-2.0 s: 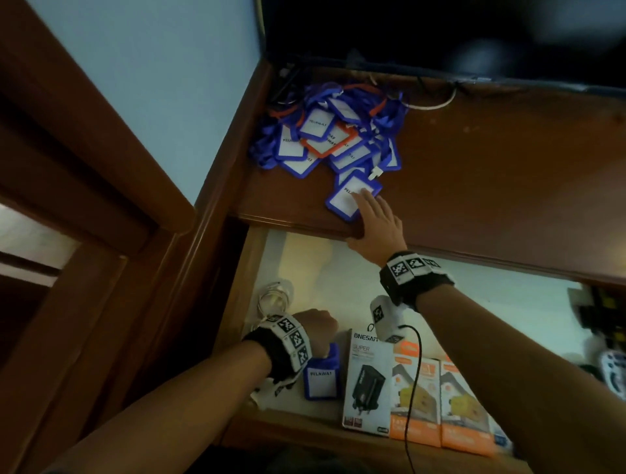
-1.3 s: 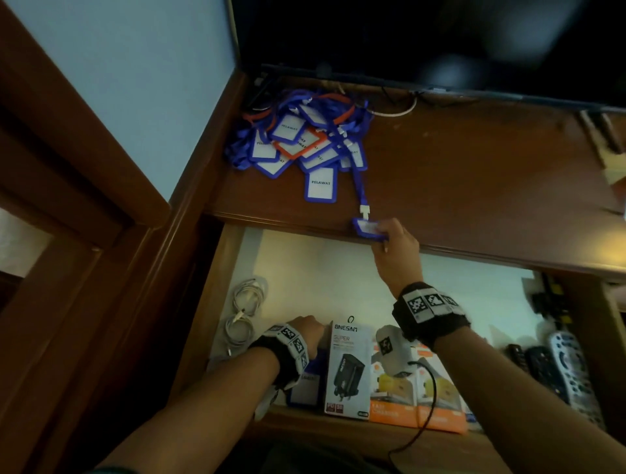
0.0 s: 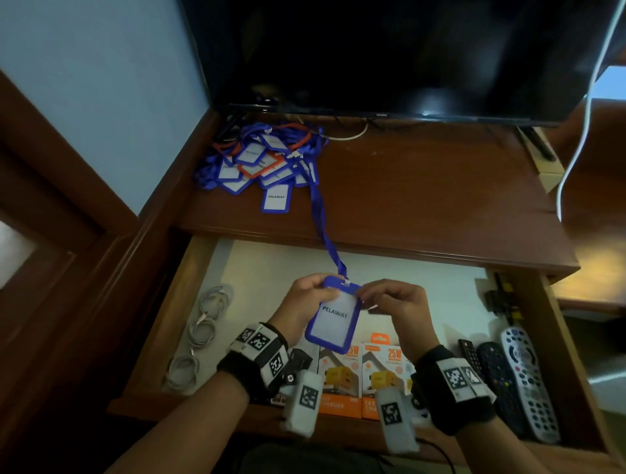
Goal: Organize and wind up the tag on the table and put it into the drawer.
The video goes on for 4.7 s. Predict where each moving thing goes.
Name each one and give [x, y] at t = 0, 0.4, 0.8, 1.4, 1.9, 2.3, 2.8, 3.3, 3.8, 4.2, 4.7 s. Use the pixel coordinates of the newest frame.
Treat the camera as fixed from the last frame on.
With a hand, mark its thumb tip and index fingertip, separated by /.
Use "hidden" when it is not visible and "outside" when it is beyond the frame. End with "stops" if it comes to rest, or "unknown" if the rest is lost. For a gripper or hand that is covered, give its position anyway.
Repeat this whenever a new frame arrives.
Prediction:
blue badge holder with lanyard: [334, 315] [322, 332] [300, 305] [318, 326] [317, 322] [316, 307] [300, 236] [332, 314] [340, 298] [320, 237] [321, 309]
left hand: [336, 294]/[344, 283] [331, 306]/[346, 287] [298, 283]/[294, 253] [313, 310]/[322, 288] [303, 321]/[310, 290] [299, 299]/[302, 292] [284, 245]/[285, 238] [316, 298]/[309, 304] [322, 288]/[330, 288] [298, 248]/[306, 246] [311, 295]/[305, 304]
right hand: [374, 298]/[362, 299] [361, 276]/[345, 299] [310, 298]/[305, 294] [324, 316]/[323, 325] [318, 313]/[318, 324] [324, 268]/[329, 291] [323, 292]/[322, 308] [323, 279]/[332, 295] [342, 294]/[345, 312] [337, 281]/[341, 313] [320, 292]/[326, 309]

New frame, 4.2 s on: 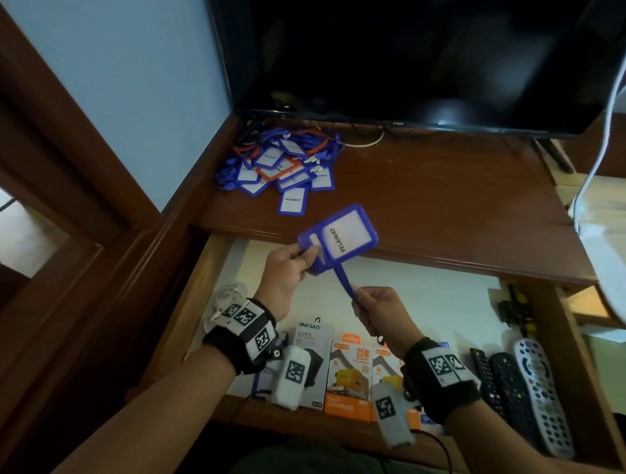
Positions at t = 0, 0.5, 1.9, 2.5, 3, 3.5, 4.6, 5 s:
blue badge holder with lanyard: [339, 237] [339, 307] [265, 237] [229, 355] [237, 368] stops
blue badge holder with lanyard: [292, 199] [292, 199] [292, 199] [290, 200] [307, 218] [329, 219] [542, 233] [506, 276]
left hand: [315, 249]/[323, 247] [326, 295]/[319, 304] [246, 244]/[260, 240] [239, 331]/[228, 328] [246, 344]/[244, 336] [272, 270]/[275, 253] [293, 252]/[303, 213] [354, 264]/[353, 238]
right hand: [352, 282]/[355, 313] [336, 292]/[341, 309] [277, 264]/[264, 267] [270, 229]/[291, 198] [301, 252]/[307, 236] [333, 232]/[338, 230] [521, 250]/[537, 250] [506, 299]/[521, 308]

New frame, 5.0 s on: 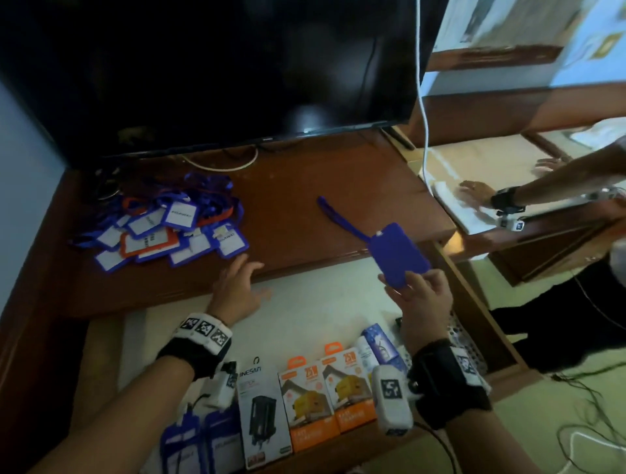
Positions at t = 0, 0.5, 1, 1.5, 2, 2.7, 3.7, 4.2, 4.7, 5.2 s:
blue badge holder with lanyard: [398, 255] [298, 306] [281, 345] [234, 308] [259, 326] [208, 284] [281, 381] [238, 277] [254, 330] [279, 404]
left hand: [272, 291]/[262, 264] [300, 283]/[297, 273] [300, 325]/[303, 294] [234, 288]/[216, 262] [237, 323]/[231, 289] [192, 296]/[192, 290] [258, 363]/[257, 359] [221, 294]/[225, 282] [237, 332]/[234, 326] [253, 385]/[257, 381]
right hand: [405, 275]/[417, 279] [320, 326]/[315, 314] [300, 282]/[291, 276] [262, 318]/[262, 323] [289, 303]/[297, 315] [285, 316]/[296, 335] [285, 288]/[289, 309] [262, 323]/[271, 343] [258, 351]/[264, 370] [255, 347]/[273, 363]

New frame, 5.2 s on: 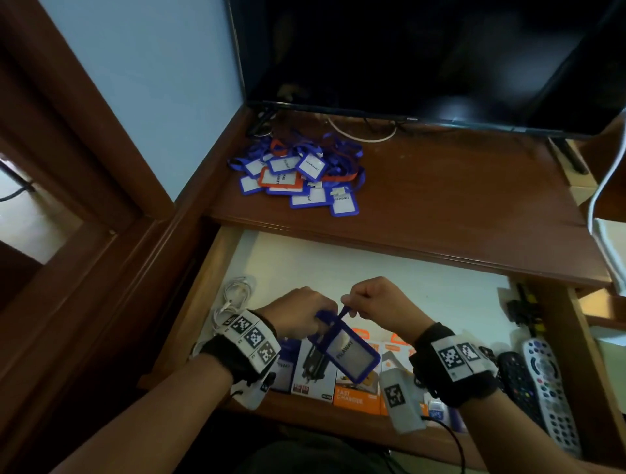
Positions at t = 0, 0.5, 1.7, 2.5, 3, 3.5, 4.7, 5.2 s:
blue badge holder with lanyard: [346, 349] [331, 271] [274, 361] [279, 363] stops
blue badge holder with lanyard: [343, 201] [343, 201] [338, 206] [372, 231] [472, 240] [581, 284] [381, 300] [366, 262]
left hand: [325, 326]/[329, 325] [309, 273]/[317, 266] [274, 335]/[268, 337] [308, 271]/[314, 247] [338, 254]/[345, 220] [338, 240]/[340, 212] [373, 284]/[392, 274] [351, 254]/[350, 223]
right hand: [341, 295]/[352, 315] [322, 273]/[323, 285] [332, 257]/[340, 220] [383, 251]/[388, 242] [480, 258]/[483, 258] [572, 302]/[577, 301] [395, 267]/[400, 256] [358, 278]/[355, 281]

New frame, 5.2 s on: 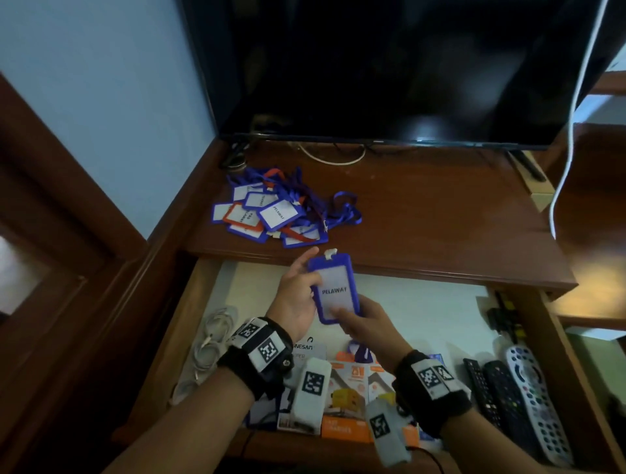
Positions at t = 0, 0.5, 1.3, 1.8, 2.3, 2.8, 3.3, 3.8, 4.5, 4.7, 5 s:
blue badge holder with lanyard: [335, 288] [315, 307] [315, 322] [308, 291] [286, 277] [311, 363] [296, 356] [273, 270] [303, 330] [309, 334] [293, 289]
left hand: [324, 280]/[321, 249] [307, 300]/[309, 288] [306, 321]/[299, 315] [298, 297]/[292, 290] [286, 278]/[279, 276] [301, 335]/[301, 343] [286, 331]/[286, 343] [266, 273]/[274, 281] [293, 320]/[292, 323] [296, 322]/[298, 327] [282, 290]/[292, 282]
right hand: [332, 304]/[330, 306] [335, 317]/[333, 321] [338, 319]/[333, 325] [338, 305]/[329, 302] [293, 317]/[296, 330] [315, 306]/[322, 321] [307, 320]/[315, 335] [278, 317]/[295, 331] [299, 301]/[309, 308] [308, 296]/[316, 307] [302, 299]/[309, 304]

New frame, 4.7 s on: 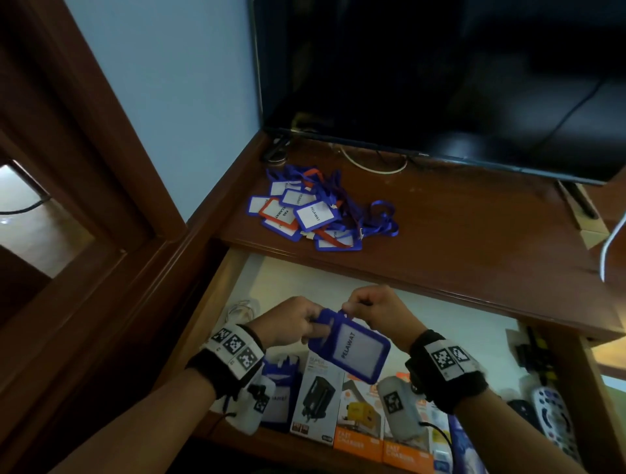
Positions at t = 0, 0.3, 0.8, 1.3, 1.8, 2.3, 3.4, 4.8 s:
blue badge holder with lanyard: [350, 346] [344, 298] [313, 268] [260, 348] [245, 395] [241, 388] stops
blue badge holder with lanyard: [316, 215] [316, 215] [316, 215] [316, 215] [313, 213] [308, 222] [357, 209] [584, 296]
left hand: [327, 328]/[328, 334] [318, 294]/[329, 288] [290, 277]/[304, 274] [244, 336]/[238, 342] [246, 361]/[246, 360] [244, 352]/[255, 339] [341, 217]/[345, 188] [291, 195]/[292, 202]
right hand: [343, 304]/[350, 317] [337, 306]/[345, 313] [313, 300]/[308, 314] [313, 276]/[308, 281] [292, 253]/[295, 215] [284, 237]/[310, 208] [361, 214]/[357, 203] [590, 305]/[583, 294]

